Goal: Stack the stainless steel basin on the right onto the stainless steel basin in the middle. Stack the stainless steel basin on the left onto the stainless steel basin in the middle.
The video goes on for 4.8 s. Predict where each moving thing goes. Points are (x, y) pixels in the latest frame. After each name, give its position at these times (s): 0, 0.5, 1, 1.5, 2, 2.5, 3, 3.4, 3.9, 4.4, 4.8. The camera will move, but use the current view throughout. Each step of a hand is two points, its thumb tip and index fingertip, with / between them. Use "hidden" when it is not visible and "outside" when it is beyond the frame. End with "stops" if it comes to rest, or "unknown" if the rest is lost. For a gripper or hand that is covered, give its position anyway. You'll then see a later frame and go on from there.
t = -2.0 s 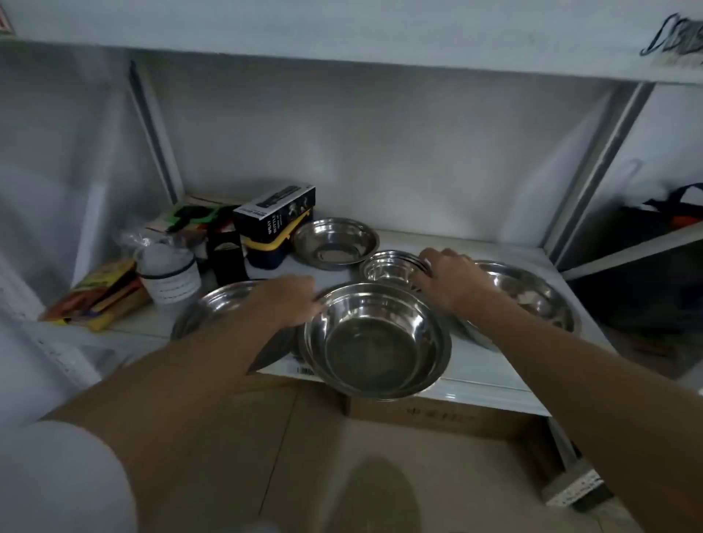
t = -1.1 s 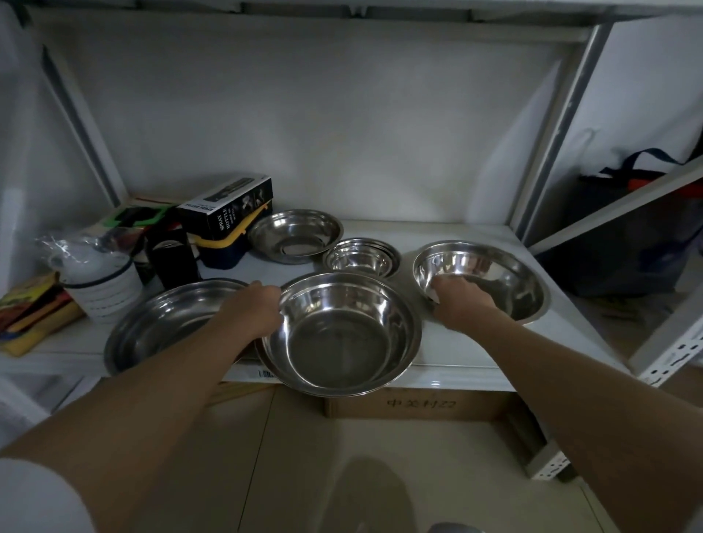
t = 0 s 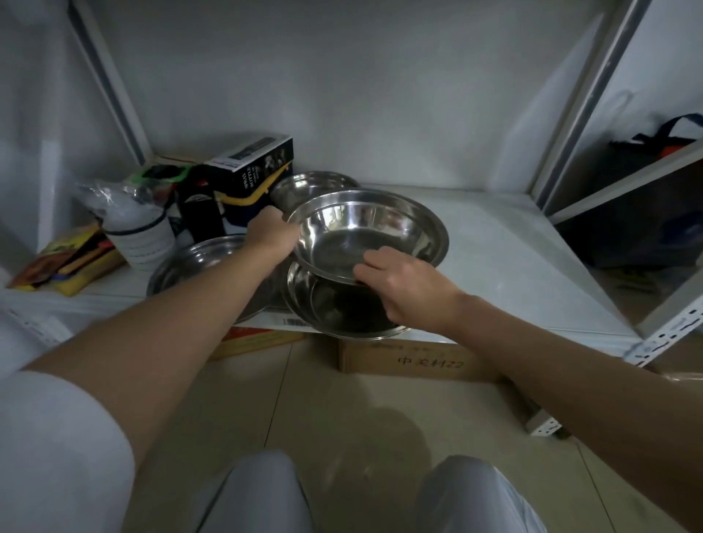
large deep steel basin: (368, 235) (361, 280) (360, 283) (422, 283) (476, 265) (482, 255) (472, 253) (467, 253) (478, 257) stops
large deep steel basin: (349, 302) (349, 302) (357, 290) (420, 289) (477, 271) (483, 259) (468, 254) (459, 254) hidden hidden hidden
shallow steel basin with white sticker: (203, 275) (203, 275) (214, 277) (226, 280) (294, 277) (331, 263) (322, 262) stops
shallow steel basin: (312, 188) (312, 188) (312, 188) (312, 188) (312, 188) (312, 188) (312, 188) (316, 194) (335, 186) (331, 218) (328, 242)
left hand: (295, 222)/(290, 235) (290, 275)/(288, 283) (284, 264)/(290, 260) (297, 288)/(290, 265) (360, 289)/(355, 268) (386, 256)/(382, 249) (336, 217)/(325, 211) (318, 215)/(312, 216) (321, 198)/(331, 183) (316, 255)/(338, 251) (310, 225)/(308, 210)
right hand: (390, 293)/(364, 280) (364, 342)/(363, 318) (372, 339)/(362, 325) (434, 340)/(435, 345) (453, 301)/(454, 304) (433, 288)/(433, 267) (420, 271)/(418, 259) (419, 272)/(418, 262) (403, 239)/(411, 225) (383, 213)/(382, 207) (381, 219)/(369, 212)

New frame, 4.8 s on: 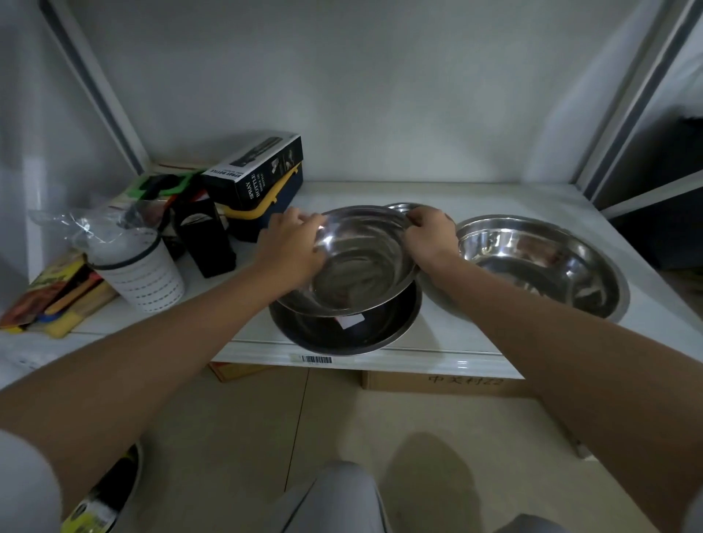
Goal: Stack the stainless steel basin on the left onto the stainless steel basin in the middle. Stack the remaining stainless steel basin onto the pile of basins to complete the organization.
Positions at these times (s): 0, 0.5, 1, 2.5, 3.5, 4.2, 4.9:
shallow steel basin with white sticker: (345, 321) (345, 321) (368, 305) (545, 226) (560, 277) hidden hidden
shallow steel basin: (349, 262) (350, 291) (354, 294) (528, 214) (574, 271) (550, 289) (550, 289)
small steel bowl: (403, 209) (403, 209) (403, 209) (403, 209) (403, 209) (407, 226) (384, 233)
small steel bowl with red sticker: (415, 234) (415, 234) (415, 234) (415, 234) (415, 234) (412, 229) (388, 238)
left hand: (328, 244)/(324, 225) (290, 260)/(294, 256) (303, 270)/(298, 262) (414, 214)/(423, 208) (456, 255)/(450, 261) (413, 246)/(413, 247) (369, 249)/(360, 243)
right hand: (414, 234)/(397, 223) (422, 258)/(407, 242) (459, 267)/(458, 242) (588, 205)/(578, 188) (611, 283)/(607, 276) (577, 292)/(587, 277) (570, 279)/(581, 268)

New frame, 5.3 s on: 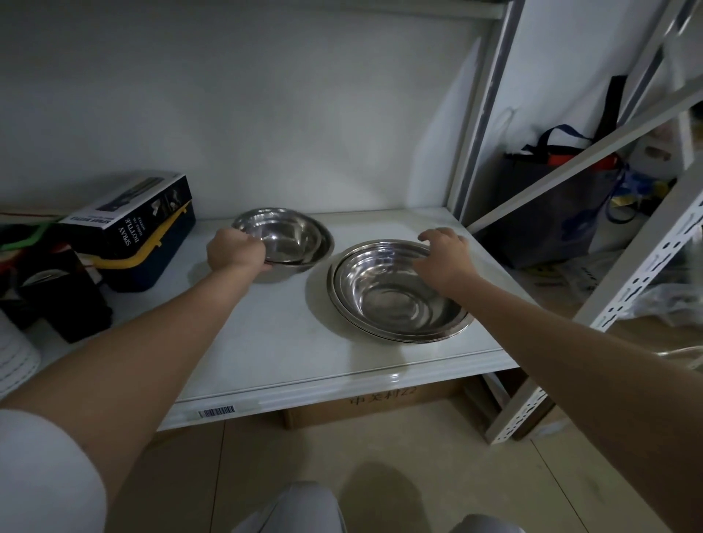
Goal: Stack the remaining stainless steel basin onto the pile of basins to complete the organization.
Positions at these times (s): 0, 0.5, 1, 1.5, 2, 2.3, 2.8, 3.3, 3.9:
small steel bowl: (277, 236) (369, 225) (393, 247) (338, 227) (335, 242) (326, 240) (403, 232) (445, 232) (423, 293)
small steel bowl with red sticker: (287, 243) (380, 230) (408, 254) (402, 276) (396, 286) (399, 287) stops
left hand: (259, 242)/(257, 244) (333, 237)/(318, 219) (351, 239)/(347, 250) (300, 230)/(299, 233) (299, 245)/(299, 243) (288, 245)/(288, 243) (367, 227)/(366, 236) (381, 245)/(391, 242) (375, 293)/(376, 289)
right hand: (422, 259)/(422, 233) (421, 247)/(419, 249) (445, 253)/(440, 256) (444, 277)/(443, 278) (436, 295)/(435, 287) (445, 283)/(446, 283) (438, 223)/(434, 208) (471, 239)/(454, 223) (444, 285)/(434, 266)

